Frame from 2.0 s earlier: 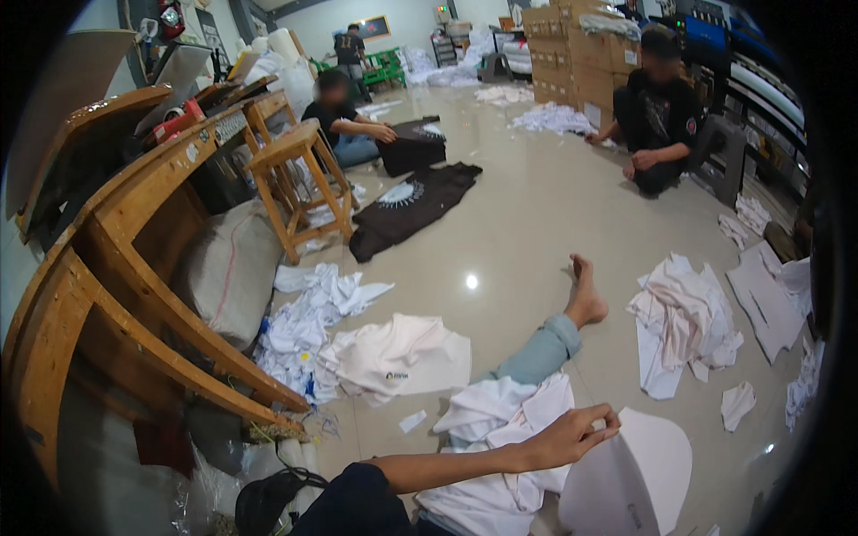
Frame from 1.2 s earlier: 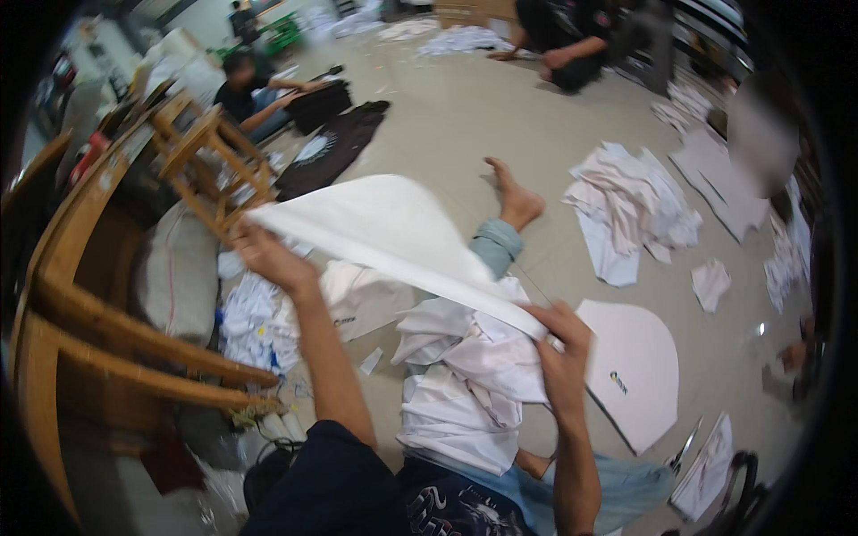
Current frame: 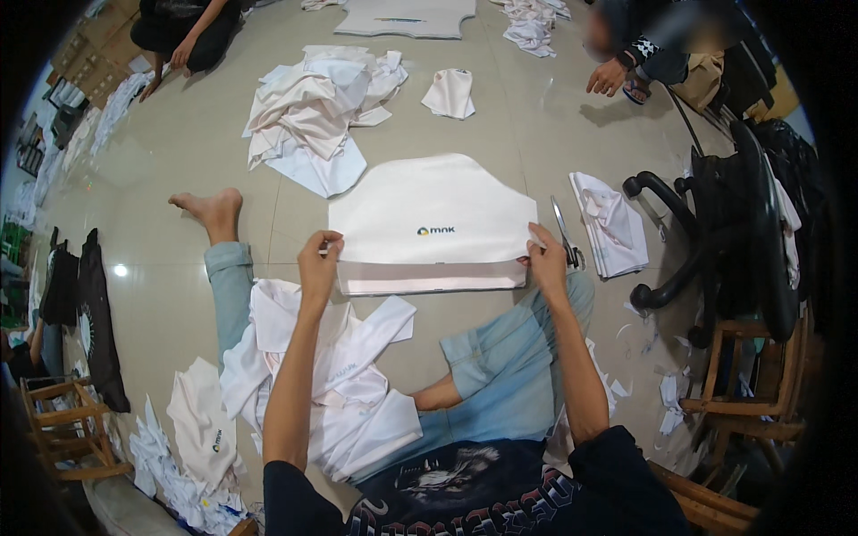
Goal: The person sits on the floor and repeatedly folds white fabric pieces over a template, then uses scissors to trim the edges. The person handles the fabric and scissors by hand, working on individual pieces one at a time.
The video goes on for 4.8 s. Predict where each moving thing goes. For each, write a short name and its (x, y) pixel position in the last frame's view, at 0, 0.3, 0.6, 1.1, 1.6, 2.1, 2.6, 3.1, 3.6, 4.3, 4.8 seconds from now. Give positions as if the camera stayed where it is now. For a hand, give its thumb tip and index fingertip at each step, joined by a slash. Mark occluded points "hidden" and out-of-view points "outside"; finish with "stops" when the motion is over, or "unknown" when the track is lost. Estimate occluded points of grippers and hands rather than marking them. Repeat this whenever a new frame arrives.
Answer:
white sleeve panel with logo: (433, 214) (429, 233) (431, 238) (428, 241) (425, 242) (422, 251) (422, 251) (422, 251) (422, 251) hidden hidden
white sleeve panel with logo: (379, 328) (379, 328) (379, 328) (379, 328) (379, 328) (366, 330) (399, 366) (454, 308) (443, 195) (432, 231) (431, 234)
left hand: (339, 242)/(340, 237) (349, 265)/(351, 259) (351, 273)/(353, 267) (351, 277)/(354, 273) (345, 282)/(345, 271) (352, 333)/(348, 330) (385, 368)/(374, 350) (320, 310)/(322, 301) (329, 234)/(332, 220) (348, 281)/(350, 274) (347, 286)/(348, 280)
right hand: (533, 242)/(532, 225) (525, 263)/(523, 249) (527, 267)/(524, 253) (525, 268)/(525, 255) (510, 265)/(516, 252) (402, 312)/(407, 303) (431, 356)/(437, 343) (583, 261)/(600, 263) (569, 209)/(556, 207) (523, 267)/(521, 263) (527, 270)/(527, 270)

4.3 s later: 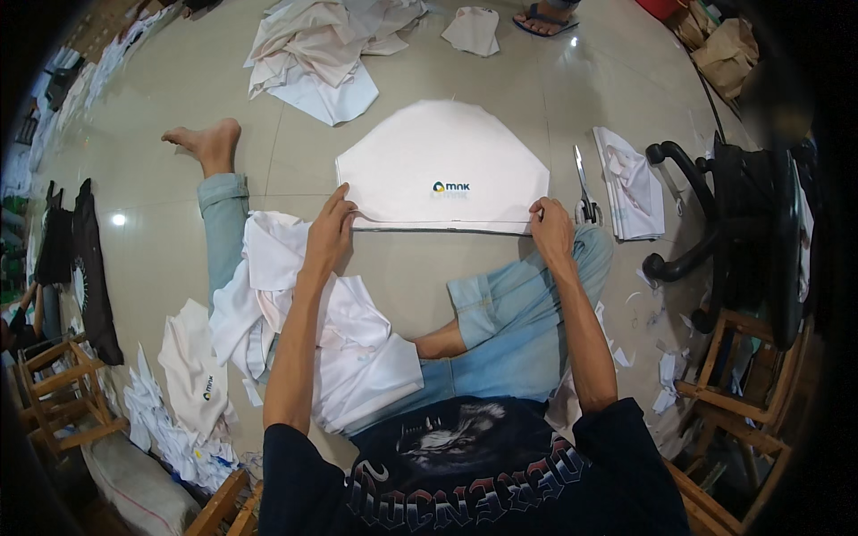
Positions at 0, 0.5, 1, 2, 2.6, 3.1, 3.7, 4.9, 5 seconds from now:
white sleeve panel with logo: hidden hidden hidden (306, 240) (374, 204) (430, 172) (436, 206) (442, 166) (443, 166)
left hand: (350, 215)/(351, 208) (348, 221)/(349, 214) (359, 222)/(354, 215) (299, 261)/(291, 252) (323, 271)/(327, 254) (302, 269)/(311, 221) (253, 198)/(252, 187) (350, 208)/(350, 204) (350, 210)/(351, 205)
right hand: (537, 214)/(536, 210) (542, 218)/(541, 217) (533, 217)/(542, 213) (307, 232)/(316, 220) (349, 77)/(334, 55) (573, 46)/(558, 31) (635, 132)/(631, 120) (543, 208)/(544, 199) (543, 208)/(544, 200)

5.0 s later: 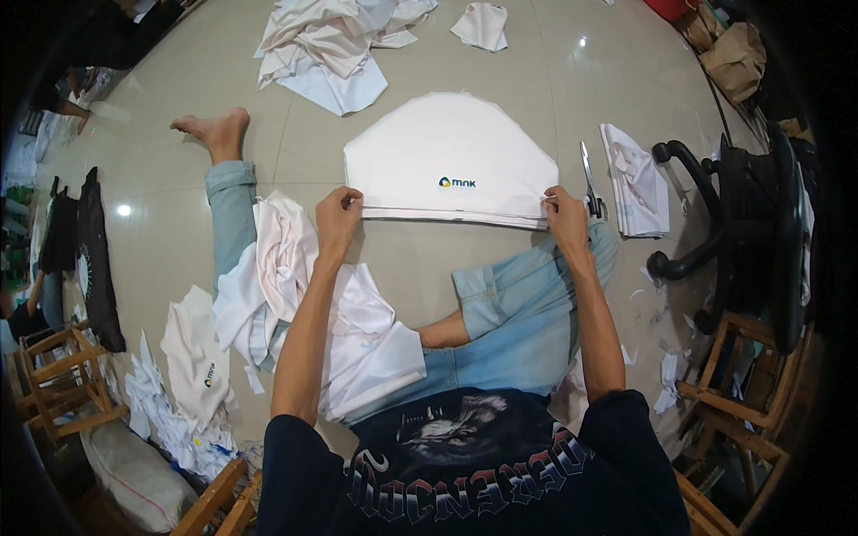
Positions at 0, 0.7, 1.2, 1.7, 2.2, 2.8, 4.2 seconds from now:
white sleeve panel with logo: (450, 158) (494, 196) (166, 322) (191, 333) stops
white sleeve panel with logo: hidden hidden hidden hidden hidden (344, 307) (328, 202)
left hand: (358, 198)/(358, 194) (465, 188)/(477, 165) (165, 385)/(149, 372) (290, 285)/(269, 256) (98, 364)/(96, 367) (313, 251)/(291, 210) (130, 176)/(160, 155)
right hand: (550, 202)/(550, 193) (519, 171)/(510, 146) (431, 208)/(426, 202) (355, 262)/(359, 260) (383, 267)/(381, 266) (379, 256)/(394, 271) (546, 165)/(505, 133)

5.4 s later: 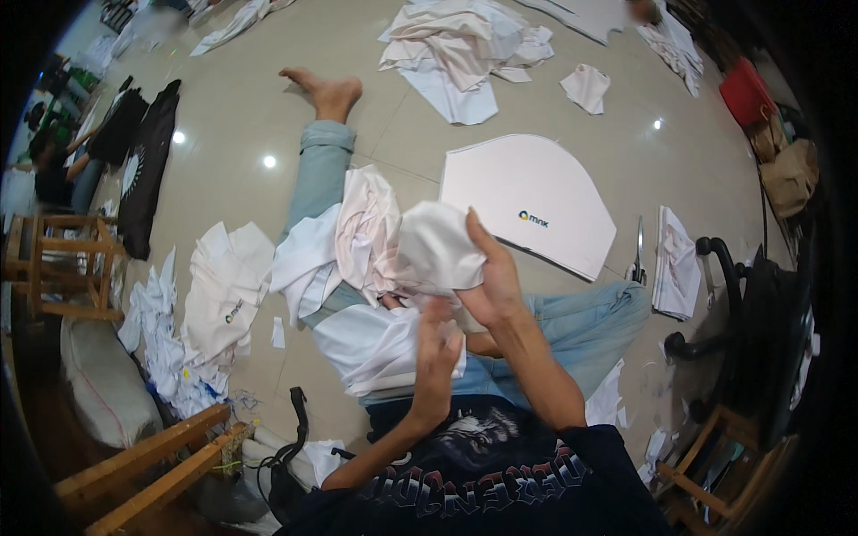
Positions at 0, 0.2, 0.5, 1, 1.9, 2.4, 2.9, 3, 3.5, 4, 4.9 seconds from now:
white sleeve panel with logo: (440, 249) (425, 237) (485, 187) (545, 198) (567, 181) (554, 180) (550, 193) stops
white sleeve panel with logo: hidden hidden hidden hidden hidden hidden hidden hidden (428, 273) (396, 232) (429, 201)
left hand: (445, 334)/(435, 291) (374, 256)/(440, 229) (382, 181)/(406, 160) (421, 177)/(447, 169) (461, 131)/(452, 120) (452, 180)/(451, 153) (446, 199)/(444, 169) (446, 201)/(445, 171) (408, 264)/(412, 239) (386, 191)/(377, 202) (288, 140)/(282, 147)
right hand: (475, 215)/(440, 215) (527, 204)/(480, 192) (634, 221)/(605, 196) (633, 220)/(617, 211) (638, 206)/(637, 200) (610, 236)/(611, 225) (597, 258)/(603, 244) (598, 259)/(603, 245) (474, 284)/(477, 267) (419, 272)/(420, 260) (546, 226)/(544, 235)

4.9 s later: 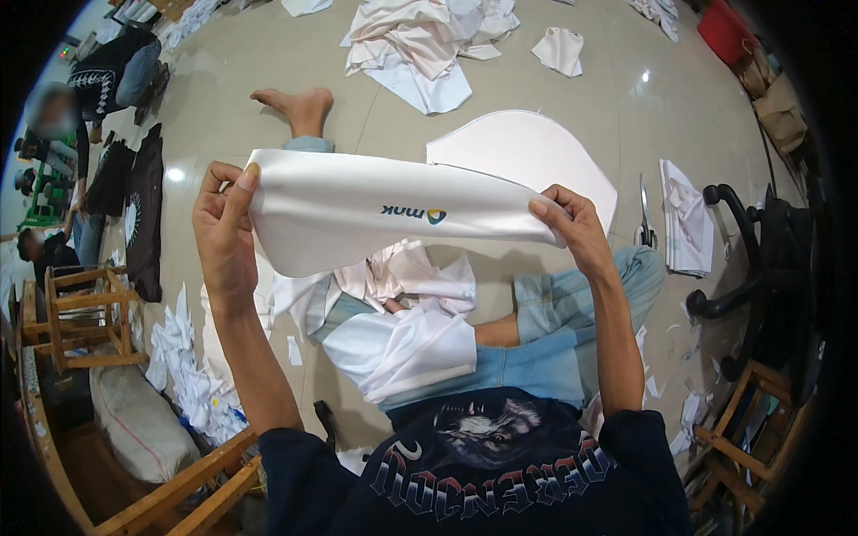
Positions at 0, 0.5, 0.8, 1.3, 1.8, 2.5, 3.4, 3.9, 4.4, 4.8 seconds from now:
white sleeve panel with logo: (389, 208) (501, 301) (444, 261) (419, 282) (542, 230) (541, 146) (523, 170) (529, 175) stops
white sleeve panel with logo: hidden hidden hidden hidden hidden (441, 283) (441, 283) (447, 284) (472, 263) (533, 240)
left hand: (246, 175)/(245, 182) (452, 368)/(476, 348) (458, 333)/(466, 317) (385, 291)/(393, 287) (355, 235)/(397, 209) (431, 129)/(430, 110) (424, 177)/(413, 155) (433, 280)/(431, 257) (426, 255)/(423, 252) (402, 238)/(424, 216)
right hand: (535, 204)/(535, 214) (450, 178)/(440, 166) (342, 397)/(330, 380) (529, 208)/(493, 201) (678, 238)/(663, 215) (629, 192)/(632, 177) (597, 219)/(605, 203) (463, 254)/(467, 255) (519, 265)/(528, 255) (637, 240)/(643, 226)

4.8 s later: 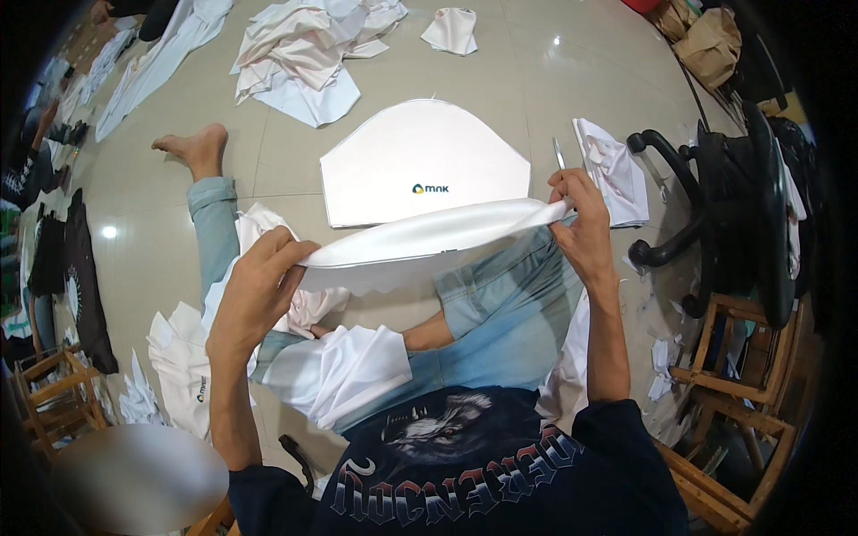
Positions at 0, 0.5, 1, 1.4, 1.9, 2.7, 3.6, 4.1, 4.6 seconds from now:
white sleeve panel with logo: (429, 241) (439, 156) (441, 114) (423, 151) (421, 164) (412, 169) (282, 233) stops
plain white fabric panel: hidden hidden hidden hidden hidden hidden (230, 288) (328, 277) (280, 243)
left hand: (297, 270)/(311, 244) (305, 163)/(310, 162) (312, 136)/(316, 120) (340, 203)/(348, 190) (338, 218)/(343, 207) (341, 234)/(330, 210) (165, 352)/(151, 323) (201, 292)/(220, 261) (153, 281)/(159, 248)
right hand: (553, 211)/(556, 196) (556, 167)/(557, 162) (556, 137)/(549, 126) (524, 173)/(516, 171) (525, 192)/(522, 187) (492, 209)/(492, 200) (321, 293)/(312, 283) (386, 203)/(366, 216) (438, 186)/(410, 188)

